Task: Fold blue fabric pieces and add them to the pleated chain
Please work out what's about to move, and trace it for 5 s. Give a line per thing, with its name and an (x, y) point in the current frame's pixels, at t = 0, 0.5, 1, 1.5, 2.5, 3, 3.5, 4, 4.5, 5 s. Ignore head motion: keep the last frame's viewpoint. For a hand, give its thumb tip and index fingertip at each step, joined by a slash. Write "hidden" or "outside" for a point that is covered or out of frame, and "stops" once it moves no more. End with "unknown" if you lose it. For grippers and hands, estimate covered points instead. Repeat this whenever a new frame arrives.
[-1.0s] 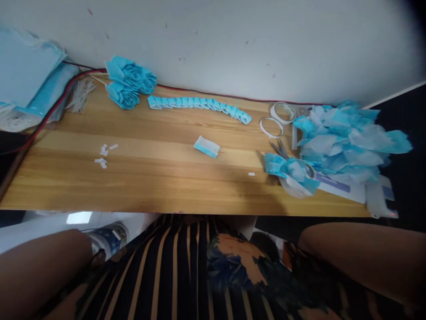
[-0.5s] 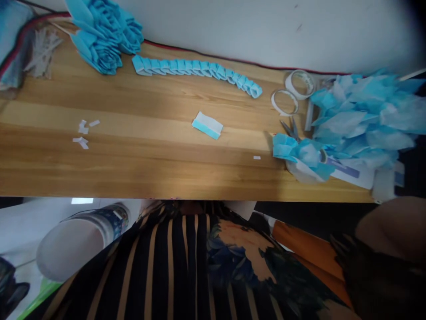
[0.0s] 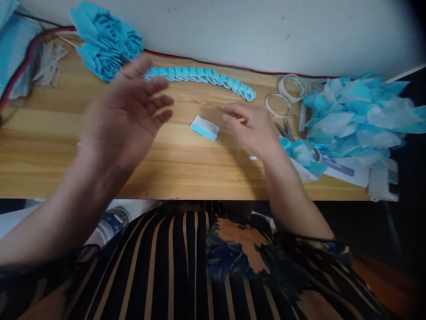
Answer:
small blue and white fabric piece: (204, 128) (201, 110) (206, 111) (203, 111) (196, 106) (195, 117) stops
white-handled scissors: (292, 140) (292, 140) (292, 140) (292, 140) (292, 140) (293, 141) (294, 142) (297, 142) (304, 134) outside
small bunch of blue and white fabric scraps: (304, 157) (304, 157) (304, 157) (304, 157) (304, 157) (304, 157) (304, 157) (301, 172) (298, 175) (329, 170)
left hand: (160, 86)/(163, 74) (190, 89)/(187, 89) (206, 106)/(203, 111) (204, 109)/(202, 111) (194, 99)/(187, 102) (193, 110)/(190, 108) (255, 156)/(264, 152) (279, 198)/(297, 187) (282, 190)/(296, 190) (322, 176)/(339, 168)
right hand: (217, 119)/(216, 112) (207, 117)/(214, 117) (209, 116)/(211, 93) (212, 110)/(210, 92) (215, 110)/(211, 92) (280, 105)/(267, 91) (314, 148)/(307, 147) (301, 152)/(294, 141) (306, 146)/(304, 132) outside

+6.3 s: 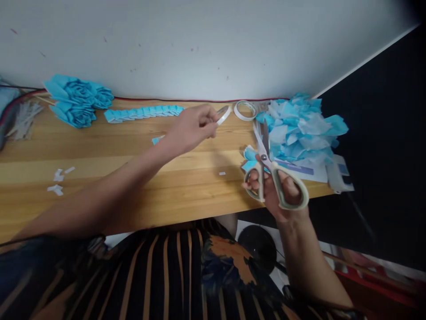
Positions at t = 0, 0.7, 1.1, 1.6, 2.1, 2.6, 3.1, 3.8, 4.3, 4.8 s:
white-handled scissors: (266, 161) (346, 123) (298, 125) (204, 127) (188, 122) (199, 117) (176, 147) stops
thin white tape roll: (222, 116) (297, 134) (259, 142) (187, 147) (175, 140) (162, 127) (151, 119) (160, 121) stops
left hand: (217, 129)/(220, 128) (232, 197)/(235, 175) (191, 211)/(189, 180) (59, 185)/(68, 164) (165, 135)/(171, 141) (152, 131)/(150, 140) (137, 118)/(150, 135) (147, 130)/(158, 143) (148, 132)/(158, 144) (151, 131)/(158, 145)
right hand: (292, 175)/(262, 162) (302, 145)/(337, 119) (271, 153)/(291, 125) (194, 151)/(198, 125) (182, 140)/(182, 120) (194, 128)/(193, 116) (183, 155)/(172, 154) stops

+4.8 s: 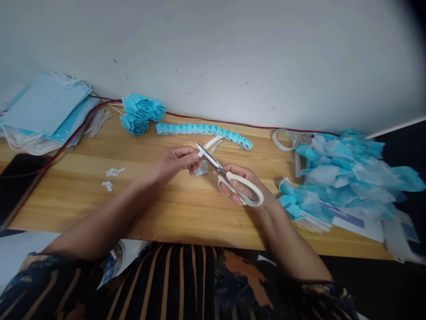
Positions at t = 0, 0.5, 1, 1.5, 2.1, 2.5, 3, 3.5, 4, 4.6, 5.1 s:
white-handled scissors: (221, 170) (212, 183) (218, 173) (219, 172) (219, 171) (219, 171) (222, 168) (218, 171) (214, 170) (213, 172) (218, 172)
thin white tape roll: (211, 147) (205, 146) (204, 144) (207, 146) (209, 147) (209, 147) (211, 145) (207, 144) (205, 145) (205, 146) (196, 136)
small snippet of white tape: (201, 154) (196, 171) (201, 159) (201, 158) (200, 157) (200, 156) (201, 150) (201, 152) (200, 153) (197, 155) (206, 149)
left hand: (202, 154)/(201, 165) (198, 149)/(195, 161) (194, 145)/(198, 160) (197, 150)/(200, 162) (200, 153)/(202, 165) (198, 152)/(201, 163) (201, 154)/(200, 163) (204, 153)/(198, 163) (202, 152)/(197, 163) (199, 151)/(194, 164) (191, 143)/(187, 152)
right hand: (231, 182)/(216, 177) (224, 204)/(214, 188) (234, 187)/(218, 179) (235, 186)/(217, 178) (235, 185)/(217, 179) (231, 186)/(216, 178) (233, 182)/(218, 175) (225, 182)/(216, 176) (229, 182)/(213, 175) (223, 182)/(214, 176) (232, 184)/(216, 173)

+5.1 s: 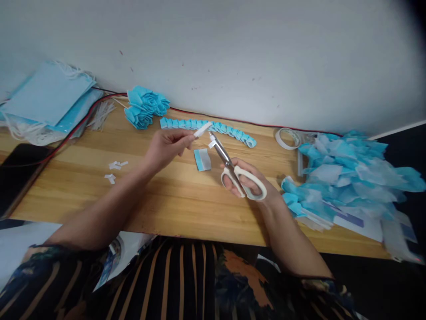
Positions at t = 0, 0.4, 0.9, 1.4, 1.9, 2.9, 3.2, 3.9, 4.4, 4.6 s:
small blue and white fabric piece: (202, 160) (202, 160) (202, 160) (207, 164) (222, 168) (218, 153) (219, 151) (220, 155) (226, 156) (226, 160)
white-handled scissors: (228, 163) (247, 175) (247, 197) (249, 201) stops
thin white tape roll: (202, 131) (169, 141) (163, 146) stops
small snippet of white tape: (212, 143) (229, 148) (225, 171) (230, 170) hidden hidden hidden hidden hidden hidden
left hand: (196, 137)/(192, 147) (170, 151)/(166, 157) (194, 151)/(194, 150) (197, 151)/(196, 153) (215, 157)/(212, 156) (219, 153)/(212, 159) (222, 156)/(213, 160) (219, 164)/(212, 165) (222, 163)/(213, 167) (220, 165)/(209, 170)
right hand: (238, 178)/(221, 168) (268, 184)/(242, 174) (259, 194)/(253, 205) (262, 186)/(254, 179) (213, 165)/(212, 139) (223, 162)/(218, 161) (224, 159)/(222, 160) (218, 164)/(218, 143) (222, 161)/(219, 150) (224, 159)/(219, 153)

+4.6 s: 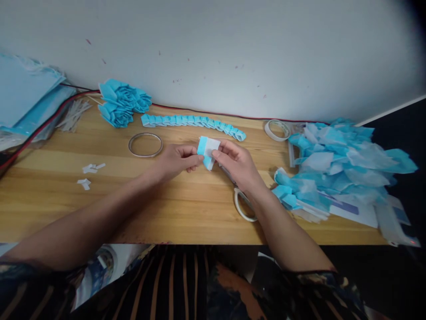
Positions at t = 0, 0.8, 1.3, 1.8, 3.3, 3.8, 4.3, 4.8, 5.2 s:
small blue and white fabric piece: (208, 151) (209, 158) (206, 159) (203, 161) (207, 159) (211, 152) (209, 158) (209, 159) (205, 161)
left hand: (207, 160)/(196, 166) (208, 161)/(201, 163) (209, 156)/(201, 163) (210, 154)/(201, 162) (207, 152)/(199, 160) (204, 143)/(200, 158) (210, 161)/(201, 169) (208, 159)/(201, 166) (209, 155)/(201, 164)
right hand: (210, 153)/(205, 147) (211, 152)/(213, 150) (211, 154)/(212, 148) (214, 157)/(207, 160) (204, 160)/(207, 163) (204, 156)/(215, 164) (213, 152)/(210, 144) (214, 152)/(212, 148) (216, 157)/(209, 157)

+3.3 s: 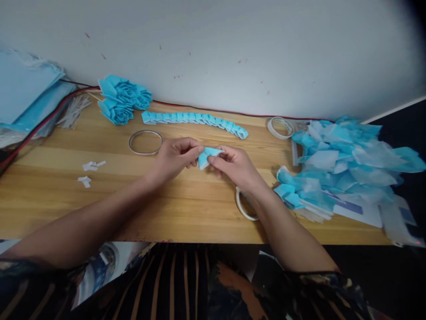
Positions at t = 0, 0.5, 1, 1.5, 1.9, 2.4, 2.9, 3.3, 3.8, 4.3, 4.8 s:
left hand: (209, 150)/(201, 158) (206, 140)/(201, 155) (211, 159)/(203, 167) (210, 157)/(203, 164) (211, 153)/(202, 161) (210, 155)/(203, 160) (208, 152)/(201, 159) (210, 152)/(200, 161) (213, 151)/(200, 158) (214, 148)/(199, 160) (207, 154)/(203, 159)
right hand: (205, 158)/(209, 161) (206, 154)/(217, 162) (215, 149)/(212, 142) (216, 149)/(214, 146) (218, 155)/(210, 155) (217, 156)/(208, 158) (207, 158)/(205, 144) (210, 155)/(206, 144) (206, 160)/(202, 147) (207, 160)/(201, 147) (206, 163)/(199, 148)

